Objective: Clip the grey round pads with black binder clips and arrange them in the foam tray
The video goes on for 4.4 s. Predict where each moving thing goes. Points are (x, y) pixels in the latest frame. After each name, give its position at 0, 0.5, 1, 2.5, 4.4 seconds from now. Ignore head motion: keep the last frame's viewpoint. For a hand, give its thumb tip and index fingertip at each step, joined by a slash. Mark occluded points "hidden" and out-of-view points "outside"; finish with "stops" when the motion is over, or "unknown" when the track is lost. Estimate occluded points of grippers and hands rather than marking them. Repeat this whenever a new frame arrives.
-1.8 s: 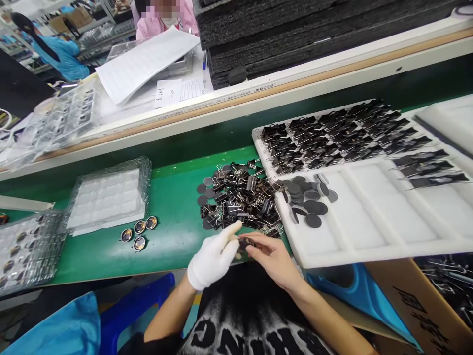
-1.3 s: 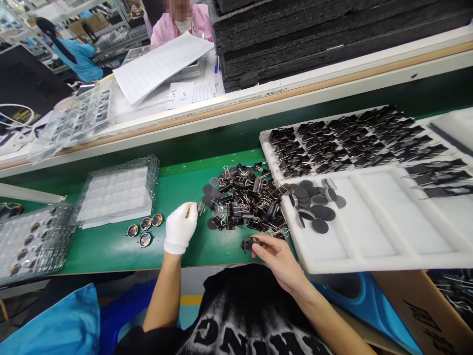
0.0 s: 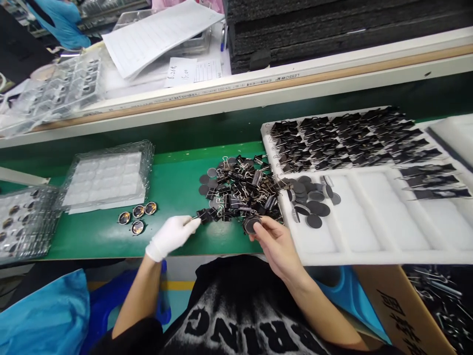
watch case with grey round pad: (251, 226) (234, 239) (233, 234) (220, 232) (224, 241)
black binder clip: (205, 216) (210, 235) stops
left hand: (203, 219)/(194, 235) (195, 199)/(194, 201) (202, 198)/(195, 194) (201, 201)/(194, 194) (200, 203)/(194, 200)
right hand: (252, 223)/(249, 224) (230, 249)/(233, 227) (232, 241)/(230, 229) (223, 237)/(218, 227) (229, 249)/(226, 228)

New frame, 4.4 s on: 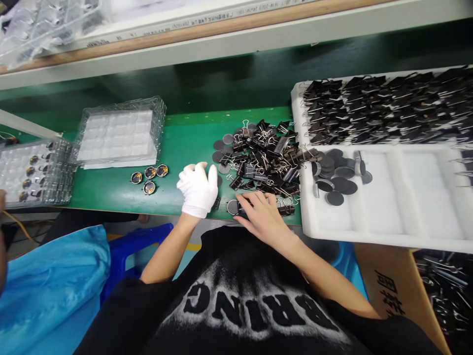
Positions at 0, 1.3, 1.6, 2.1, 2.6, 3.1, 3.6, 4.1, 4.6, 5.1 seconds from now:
watch case with grey round pad: (234, 207) (229, 206) (247, 205) (282, 206) (305, 205) outside outside hidden hidden hidden
black binder clip: (216, 205) (220, 204) (235, 200) (266, 199) (287, 197) outside outside hidden hidden hidden
round metal watch case: (162, 171) (162, 171) (162, 171) (162, 171) (162, 171) (162, 171) (162, 171) (162, 171) (162, 171) (199, 161)
round metal watch case: (149, 187) (149, 187) (149, 187) (149, 187) (149, 187) (149, 187) (149, 187) (149, 187) (149, 187) (195, 192)
round metal watch case: (150, 173) (150, 173) (150, 173) (150, 173) (150, 173) (150, 173) (150, 173) (150, 173) (162, 174) hidden
left hand: (212, 168)/(205, 165) (195, 170)/(210, 171) (226, 184)/(224, 198) (268, 173)/(248, 191) (281, 177)/(276, 193) (261, 206)/(270, 208) (258, 210)/(270, 213) (140, 176)/(134, 170) (159, 176)/(156, 168) (202, 171)/(197, 154)
right hand: (238, 215)/(237, 196) (221, 211)/(222, 199) (252, 198)/(248, 215) (279, 214)/(275, 215) (306, 209)/(304, 203) outside outside (292, 215)/(284, 208) (284, 213)/(275, 206) (263, 212)/(254, 206)

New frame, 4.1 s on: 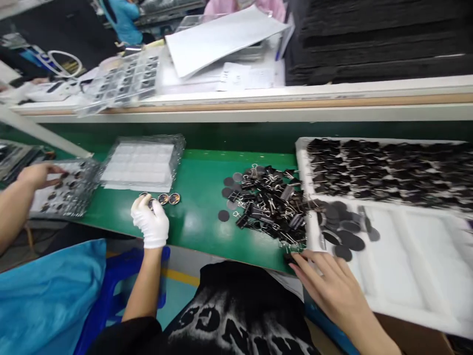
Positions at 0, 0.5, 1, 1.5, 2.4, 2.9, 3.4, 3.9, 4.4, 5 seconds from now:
round metal watch case: (174, 198) (174, 198) (210, 195) (214, 202) (281, 257) (296, 260) (292, 249) (280, 255) (306, 236) (312, 241)
grey round pad: (223, 215) (223, 215) (223, 215) (238, 225) (276, 253) (286, 253) (284, 240) (294, 234) (304, 227) (307, 232)
black binder clip: hidden hidden hidden hidden hidden (269, 195) (283, 228) (268, 239) (290, 224) (294, 230)
round metal watch case: (171, 223) (171, 223) (203, 226) stops
round metal watch case: (163, 199) (174, 202) hidden hidden (200, 198) stops
left hand: (155, 202)/(150, 196) (171, 203)/(169, 195) (211, 203)/(209, 186) (217, 206)/(211, 197) (266, 219)/(257, 211) (274, 200)/(272, 193) (270, 223)/(271, 209) (269, 250)/(245, 233) (276, 220)/(259, 226) (279, 229)/(261, 232)
right hand: (299, 266)/(290, 256) (291, 261)/(281, 251) (269, 258)/(259, 249) (226, 221)/(221, 217) (282, 253)/(275, 240) (283, 257)/(282, 246) (280, 245)/(285, 240) (281, 258)/(269, 255) (302, 227)/(302, 216) (299, 235)/(298, 221)

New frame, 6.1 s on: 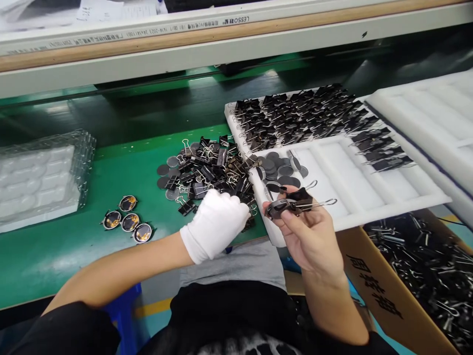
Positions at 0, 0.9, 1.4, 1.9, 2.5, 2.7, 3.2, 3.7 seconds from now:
round metal watch case: (278, 209) (247, 275) (302, 292) (358, 309) (346, 231) (305, 225) (430, 255) outside
grey round pad: (279, 206) hidden hidden hidden hidden hidden (419, 256) outside
black binder clip: (302, 202) (247, 270) hidden hidden (354, 212) (308, 206) (445, 227) outside
left hand: (248, 213)/(235, 217) (213, 179)/(204, 194) (213, 176)/(202, 192) (206, 171)/(199, 177) (213, 191)/(206, 204) (215, 191)/(208, 207) (223, 220)/(207, 222) (311, 254)/(287, 258)
right hand: (281, 209)/(288, 191) (258, 285)/(241, 275) unknown

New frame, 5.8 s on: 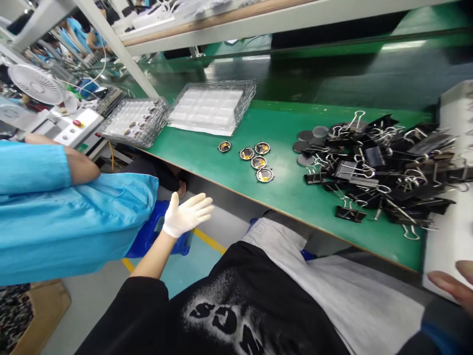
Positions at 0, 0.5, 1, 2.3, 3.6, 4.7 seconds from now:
left hand: (179, 194)/(206, 197) (215, 205)/(228, 213) (237, 181)/(257, 197) (374, 206)/(347, 185) (404, 206)/(359, 191) unknown

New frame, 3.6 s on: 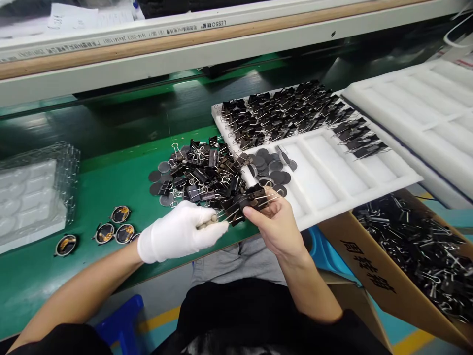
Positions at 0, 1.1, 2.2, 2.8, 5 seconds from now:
round metal watch case: (247, 203) hidden hidden hidden (384, 159)
grey round pad: (247, 203) hidden hidden hidden (384, 158)
black binder clip: (257, 195) hidden hidden hidden (393, 156)
black binder clip: (234, 211) hidden hidden hidden (373, 163)
round metal watch case: hidden hidden (140, 249) (160, 208) (169, 215)
left hand: (225, 223)/(198, 232) (413, 154)/(391, 148) (141, 262)/(132, 232) (172, 223)/(159, 200) (168, 219)/(171, 202)
right hand: (242, 207)/(248, 195) (281, 206)/(279, 202) unknown

